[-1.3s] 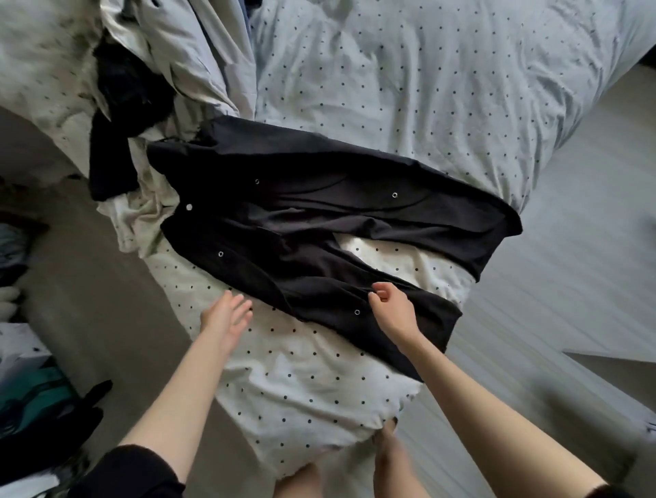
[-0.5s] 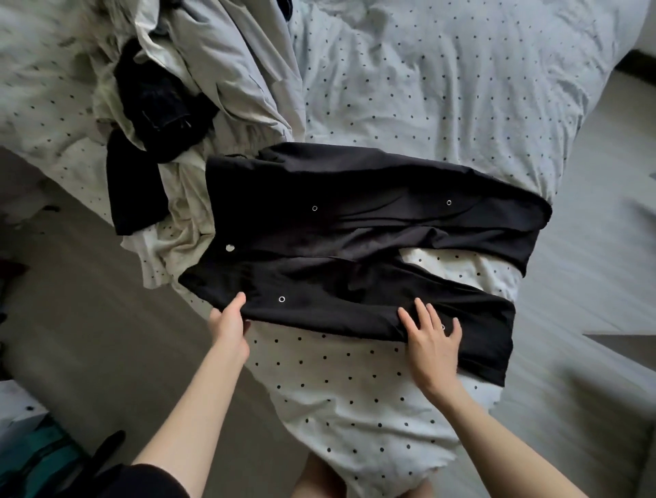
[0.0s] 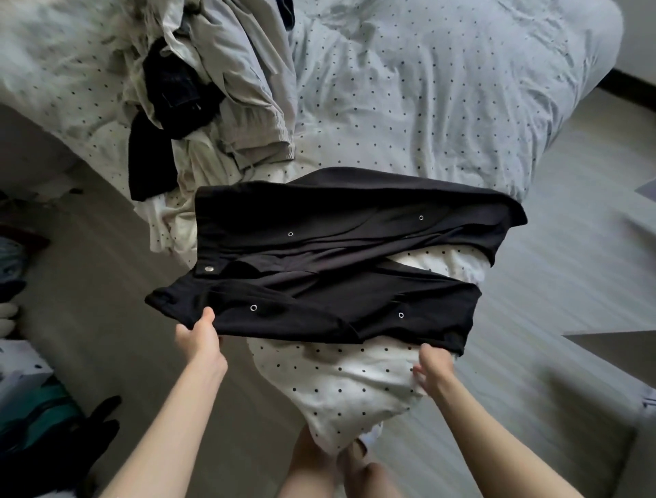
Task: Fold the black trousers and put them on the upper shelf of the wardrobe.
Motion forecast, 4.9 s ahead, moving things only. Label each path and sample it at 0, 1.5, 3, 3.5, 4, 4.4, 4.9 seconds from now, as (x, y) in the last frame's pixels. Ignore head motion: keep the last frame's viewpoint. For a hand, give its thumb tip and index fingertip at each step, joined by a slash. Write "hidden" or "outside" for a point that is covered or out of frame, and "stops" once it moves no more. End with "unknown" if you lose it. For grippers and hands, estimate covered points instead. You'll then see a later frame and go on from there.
black trousers: (333, 265) (355, 239) (403, 230) (404, 231) (412, 214) (486, 146) (449, 121)
left hand: (209, 309)/(188, 319) (337, 253)/(326, 234) (481, 264)/(476, 226) (481, 216)/(477, 200) (489, 191)/(484, 194) (491, 92)/(492, 94) (444, 84)/(429, 59)
right hand: (423, 350)/(419, 354) (454, 252)/(460, 238) (525, 206)/(532, 212) (523, 231)/(520, 242) (511, 239)/(498, 249) (579, 116)/(578, 117) (530, 75)/(527, 82)

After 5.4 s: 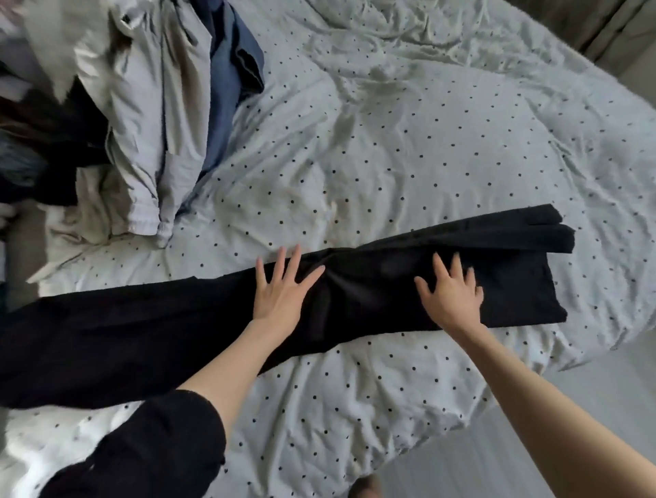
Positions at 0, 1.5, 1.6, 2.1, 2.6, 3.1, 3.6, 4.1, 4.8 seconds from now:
black trousers: (256, 318) (93, 355) (125, 351) (257, 321) (245, 331) (346, 303) (366, 301) (406, 295) (448, 283)
left hand: (288, 292)/(320, 255) outside (36, 357)/(39, 335) (94, 372)/(97, 354) (119, 361)/(111, 362) (285, 346)/(295, 323) (263, 341)/(245, 327) (351, 317)/(345, 296) (381, 290)/(364, 289)
right hand: (419, 277)/(436, 253) (97, 323)/(95, 327) (146, 318)/(140, 326) (155, 363)/(186, 328) (156, 358)/(190, 332) (318, 321)/(309, 318) (298, 333)/(299, 303) (395, 296)/(377, 295) (423, 306)/(425, 280)

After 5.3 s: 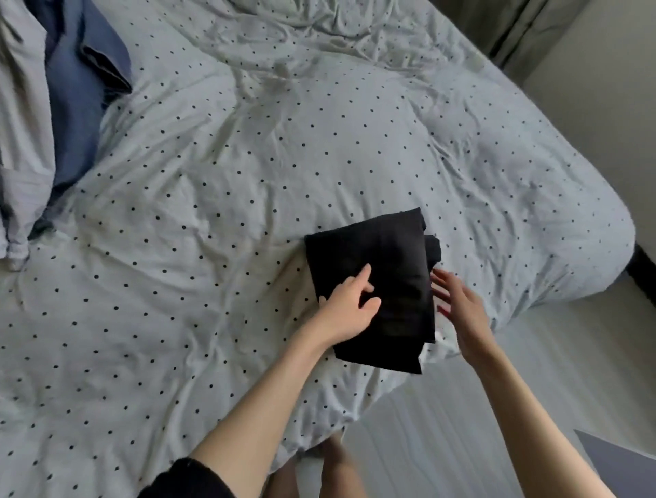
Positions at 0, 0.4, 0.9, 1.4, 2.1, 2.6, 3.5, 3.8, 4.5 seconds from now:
black trousers: (374, 287) (403, 273) (410, 269) (424, 277) (463, 397) outside hidden hidden hidden
left hand: (379, 295)/(371, 266) (380, 280)/(395, 253) (361, 299)/(408, 248) (396, 250)/(392, 261) (414, 354)/(438, 366) outside unknown
right hand: (445, 271)/(428, 268) (395, 297)/(413, 271) (355, 301)/(408, 273) (359, 301)/(419, 282) (478, 409)/(478, 394) outside unknown

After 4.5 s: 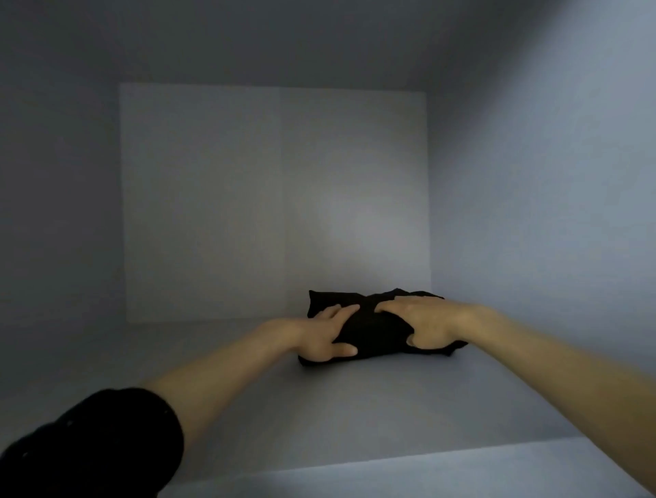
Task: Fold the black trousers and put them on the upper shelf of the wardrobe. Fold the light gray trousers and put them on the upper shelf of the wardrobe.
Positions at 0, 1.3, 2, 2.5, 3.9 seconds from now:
black trousers: (377, 327) (398, 348) hidden hidden hidden
left hand: (355, 347)/(356, 299) outside unknown
right hand: (405, 336)/(370, 304) outside unknown

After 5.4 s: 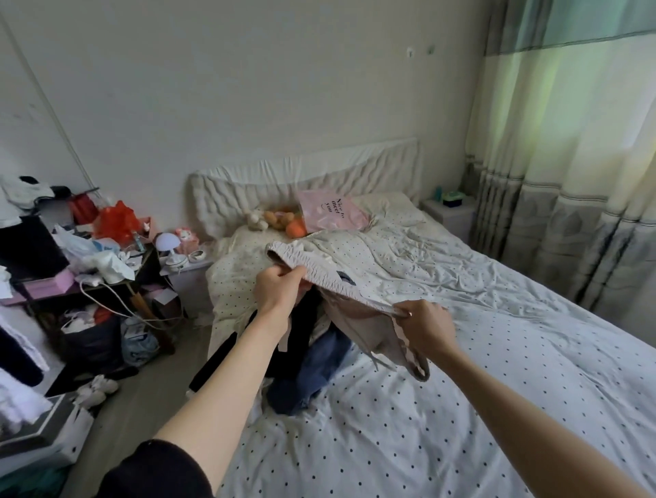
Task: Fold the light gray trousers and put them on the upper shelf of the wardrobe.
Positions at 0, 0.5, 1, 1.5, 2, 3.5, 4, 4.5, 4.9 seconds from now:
light gray trousers: (354, 308) (338, 347) (347, 342) (382, 396) (600, 411) outside outside outside outside
left hand: (302, 266)/(304, 271) (287, 308)/(322, 271) (291, 317)/(292, 314) (328, 379)/(335, 363) (533, 393)/(530, 372) outside unknown
right hand: (410, 322)/(411, 326) (381, 299)/(370, 293) (403, 306)/(393, 303) (453, 362)/(440, 355) outside/(651, 298) outside outside outside outside

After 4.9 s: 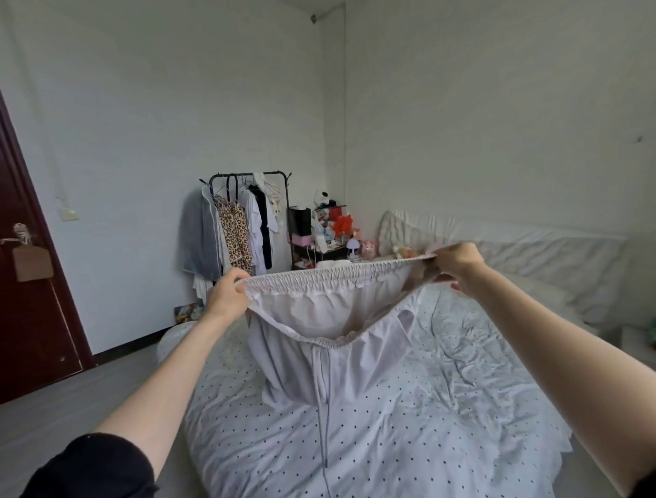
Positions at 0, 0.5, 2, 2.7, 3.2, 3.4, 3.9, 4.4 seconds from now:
light gray trousers: (330, 339) (336, 234) (329, 339) (324, 400) (342, 431) (347, 439) (367, 486) outside
left hand: (237, 285)/(250, 279) (213, 101)/(224, 86) (265, 290)/(265, 290) (335, 422)/(324, 406) outside outside outside outside
right hand: (435, 261)/(427, 267) (476, 80)/(474, 66) (370, 260)/(372, 265) (357, 406)/(359, 394) outside outside outside outside

